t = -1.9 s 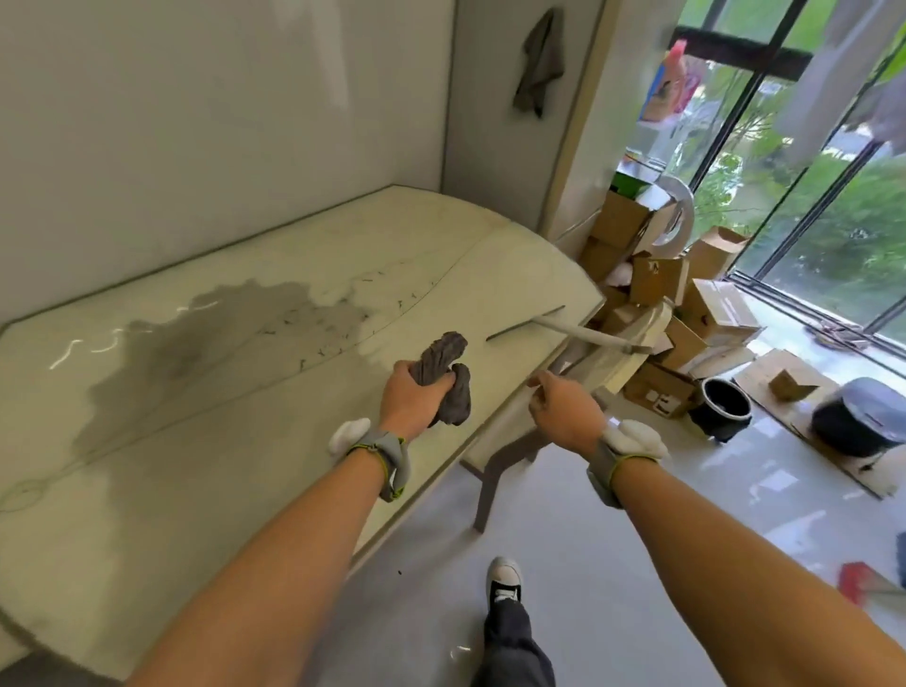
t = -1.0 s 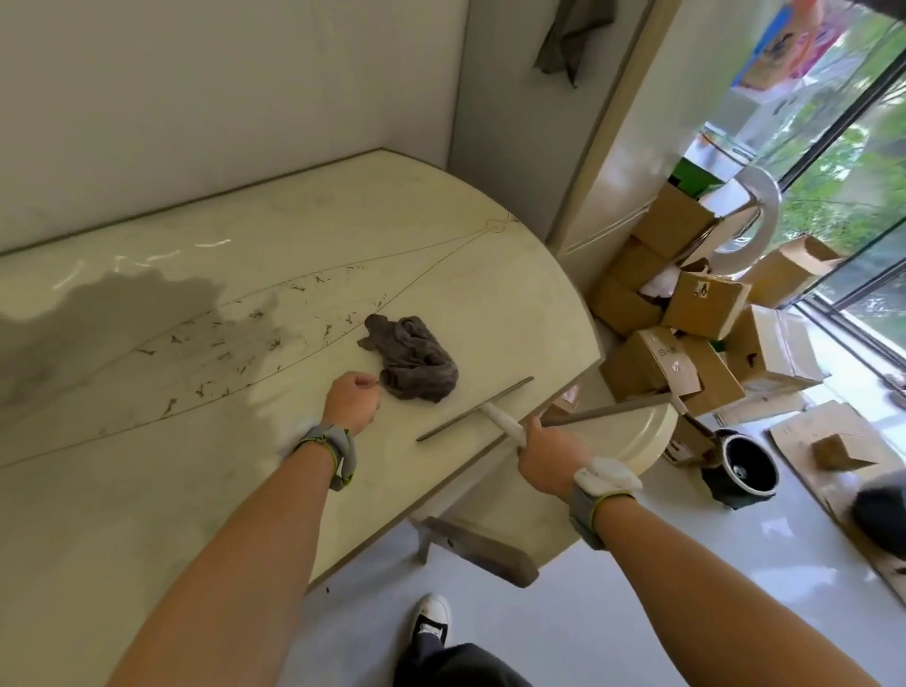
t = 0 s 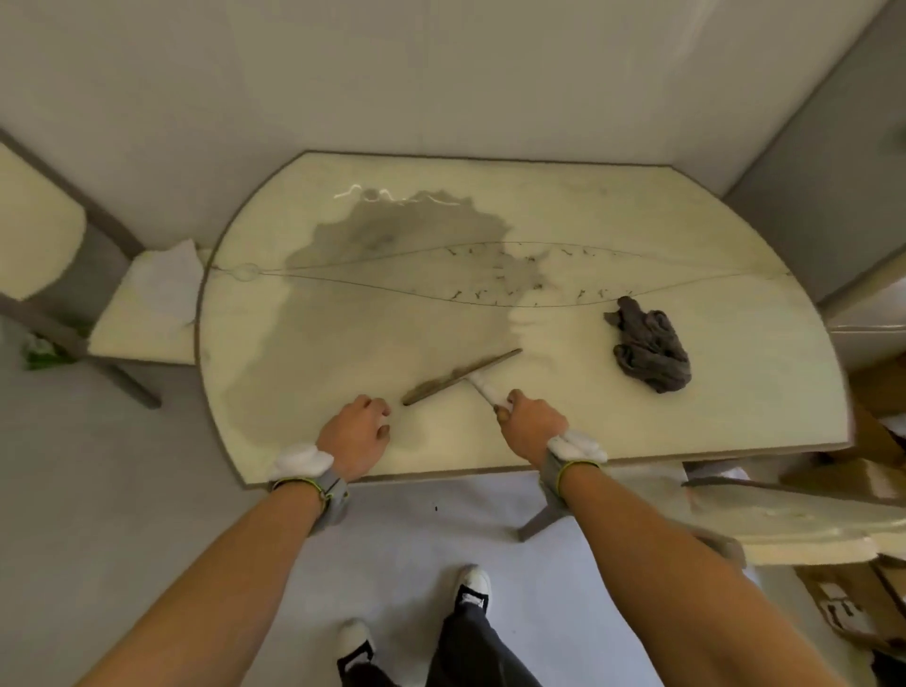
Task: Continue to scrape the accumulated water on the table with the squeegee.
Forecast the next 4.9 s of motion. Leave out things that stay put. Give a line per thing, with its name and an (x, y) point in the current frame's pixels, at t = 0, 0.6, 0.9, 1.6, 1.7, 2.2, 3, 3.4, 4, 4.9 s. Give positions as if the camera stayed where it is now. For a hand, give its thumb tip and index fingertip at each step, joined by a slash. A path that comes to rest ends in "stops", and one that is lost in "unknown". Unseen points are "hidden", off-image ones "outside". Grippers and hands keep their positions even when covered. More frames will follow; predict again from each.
white-handled squeegee: (480, 388) (610, 407) (544, 361) (484, 450) (446, 452) (398, 440) (384, 382) (315, 452) (233, 430) (202, 388)
left hand: (385, 419)/(386, 407) (480, 410)/(473, 394) (448, 411)/(438, 395) (364, 437)/(358, 416) (334, 449)/(329, 428) (280, 468)/(280, 444) (257, 422)/(259, 402) (249, 407)/(261, 388) (170, 407)/(195, 387) (142, 389)/(172, 367)
right hand: (501, 401)/(512, 406) (637, 421)/(641, 420) (559, 372)/(564, 372) (522, 474)/(523, 461) (482, 477)/(488, 469) (426, 461)/(443, 464) (406, 412)/(421, 417) (341, 497)/(358, 497) (256, 464)/(278, 473) (225, 426)/(246, 433)

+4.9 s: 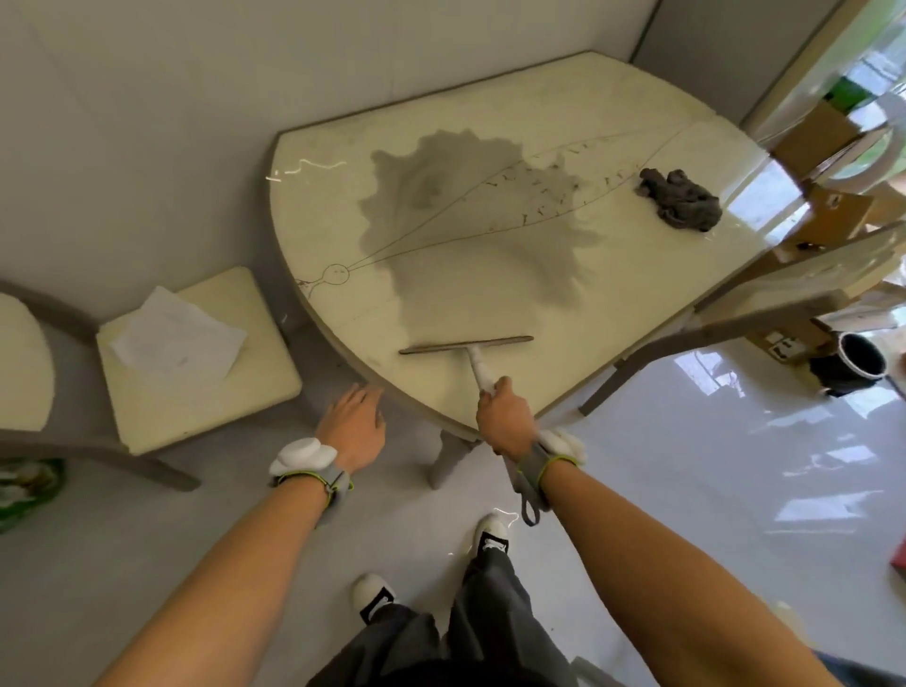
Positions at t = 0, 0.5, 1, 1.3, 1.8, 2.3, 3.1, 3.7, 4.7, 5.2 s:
white-handled squeegee: (478, 364) (552, 428) (532, 343) (616, 360) (585, 308) (562, 341) (475, 347) (451, 301) (393, 249) (436, 240)
left hand: (377, 408)/(376, 380) (420, 404)/(422, 373) (426, 397)/(424, 370) (501, 375)/(483, 348) (501, 384)/(481, 369) (450, 375)/(442, 367) (375, 345)/(365, 326) (334, 320)/(321, 305) (355, 327)/(335, 317) (346, 289)/(328, 270)
right hand: (491, 393)/(497, 394) (568, 465)/(573, 468) (551, 365)/(554, 368) (638, 380)/(643, 385) (608, 323)/(610, 327) (582, 362)/(587, 366) (479, 378)/(488, 385) (485, 311)/(490, 304) (412, 226)/(403, 233) (466, 220)/(454, 224)

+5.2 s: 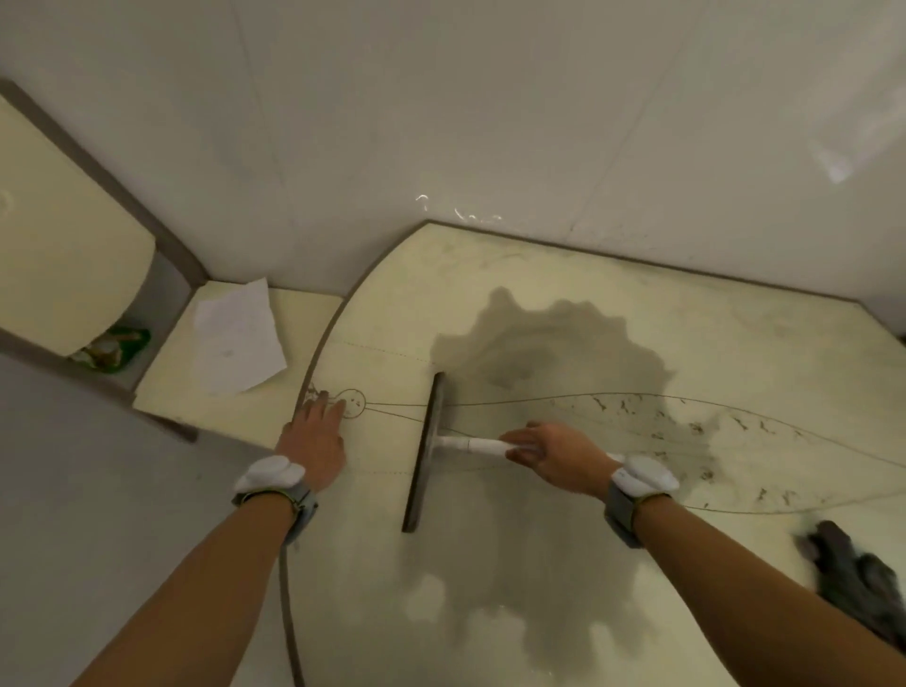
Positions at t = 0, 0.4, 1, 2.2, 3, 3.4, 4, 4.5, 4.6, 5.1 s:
white-handled squeegee: (463, 445) (433, 354) (510, 369) (547, 358) (587, 335) (577, 382) (707, 358) (643, 417) (637, 424) (787, 460)
left hand: (335, 430)/(339, 394) (333, 427)/(343, 385) (380, 395)/(381, 371) (423, 376)/(426, 349) (457, 357)/(464, 329) (478, 377)/(483, 350) (548, 403)/(554, 377) (522, 428)/(531, 399) (522, 431)/(529, 401) (563, 474)/(568, 448)
right hand: (509, 449)/(499, 438) (470, 360)/(463, 361) (547, 398)/(539, 395) (555, 392)/(554, 388) (577, 374)/(587, 361) (569, 419)/(583, 408) (702, 373)/(691, 373) (619, 451)/(629, 438) (611, 462)/(621, 447) (775, 476)/(764, 476)

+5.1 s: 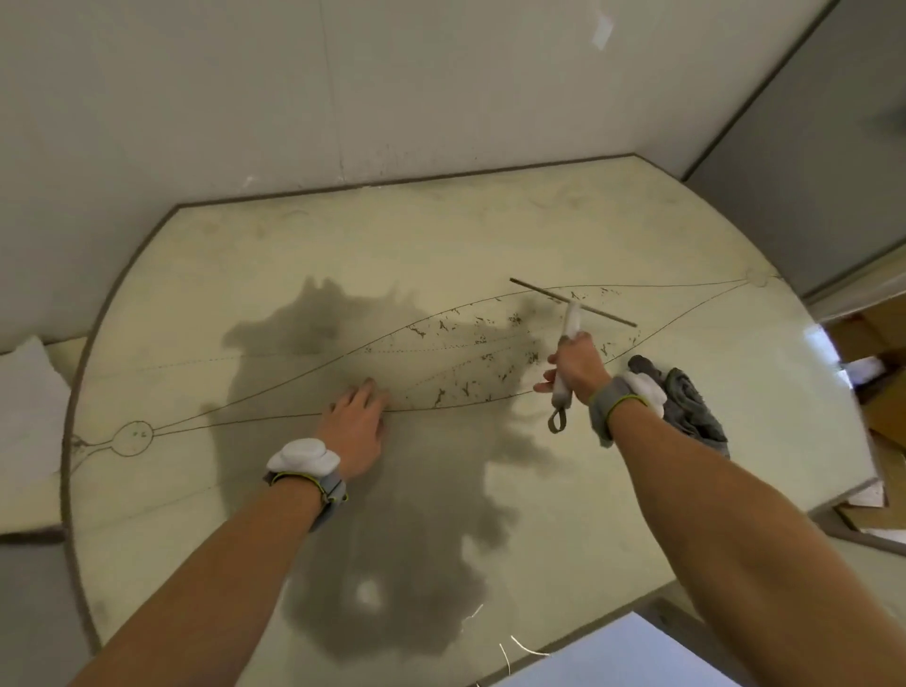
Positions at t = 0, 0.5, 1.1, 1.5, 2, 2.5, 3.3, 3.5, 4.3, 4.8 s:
white-handled squeegee: (572, 322) (496, 363) (581, 464) (616, 516) (615, 429) (536, 440) (513, 565) (553, 617) outside outside
left hand: (379, 417)/(384, 389) (385, 419)/(389, 384) (408, 458)/(419, 422) (418, 474)/(423, 436) (413, 477)/(402, 440) (382, 532)/(366, 490) (339, 667)/(328, 607) (339, 683)/(328, 622) outside outside
right hand: (564, 340)/(562, 343) (457, 391)/(454, 391) (593, 499)/(591, 482) (658, 537)/(646, 522) (655, 436)/(635, 427) (577, 446)/(558, 434) (544, 590)/(533, 566) (594, 652)/(577, 621) outside outside

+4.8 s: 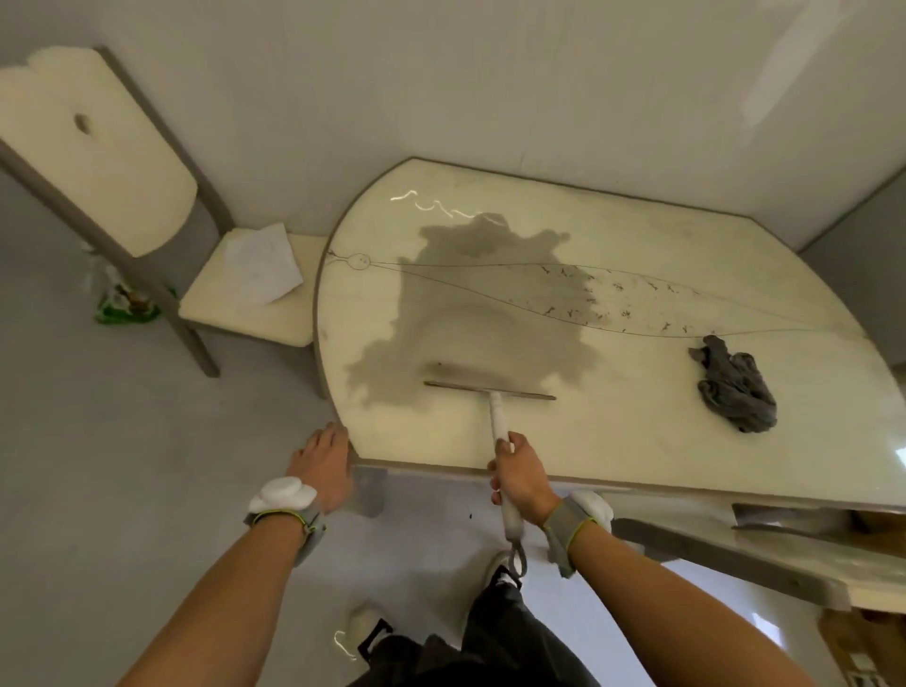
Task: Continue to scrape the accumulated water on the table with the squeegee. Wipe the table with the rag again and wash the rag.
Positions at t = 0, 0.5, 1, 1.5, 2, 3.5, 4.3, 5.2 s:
dark grey rag: (736, 385) (736, 385) (736, 385) (736, 385) (736, 385) (736, 385) (736, 385) (747, 318)
white-handled squeegee: (498, 418) (434, 391) (377, 377) (430, 359) (470, 334) (750, 406) (806, 464) (806, 464)
left hand: (344, 456)/(342, 422) (304, 440)/(293, 410) (336, 442)/(318, 418) (354, 433)/(334, 413) (366, 430)/(345, 407) (562, 356)/(568, 341) (659, 394)/(656, 381) (700, 403)/(656, 327)
right hand: (502, 442)/(497, 440) (468, 393)/(460, 388) (404, 348)/(395, 352) (458, 329)/(441, 333) (487, 302)/(472, 309) (790, 427)/(781, 439) (827, 449)/(842, 460) (738, 316)/(734, 306)

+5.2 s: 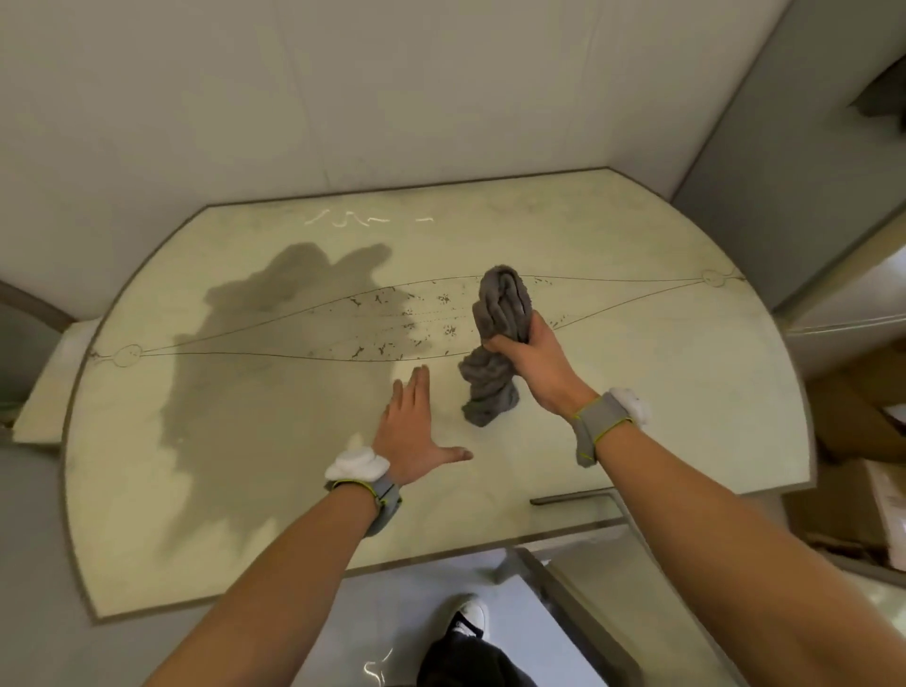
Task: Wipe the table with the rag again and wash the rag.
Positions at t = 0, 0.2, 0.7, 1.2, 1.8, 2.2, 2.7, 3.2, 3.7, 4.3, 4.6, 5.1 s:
dark grey rag: (497, 341) (431, 357) (260, 504) (239, 551) (259, 479) (266, 445) (248, 413) (264, 379) (271, 363) (281, 338) (280, 311) (288, 330)
left hand: (477, 452)/(423, 366) (444, 423)/(391, 356) (183, 518)/(209, 484) (227, 584)/(199, 528) (209, 493)/(172, 470) (227, 489)/(228, 459) (210, 422)/(210, 402) (207, 381)/(215, 359) (227, 387)/(243, 365) (249, 372)/(250, 342) (241, 312)/(248, 304) (275, 346)/(281, 316)
right hand: (482, 344)/(496, 323) (435, 341)/(433, 318) (342, 465)/(354, 466) (337, 545)/(332, 492) (317, 467)/(326, 425) (333, 467)/(325, 428) (317, 402)/(321, 379) (335, 349)/(338, 337) (326, 356)/(320, 350) (332, 358)/(327, 324) (327, 298)/(325, 288) (322, 338)/(321, 318)

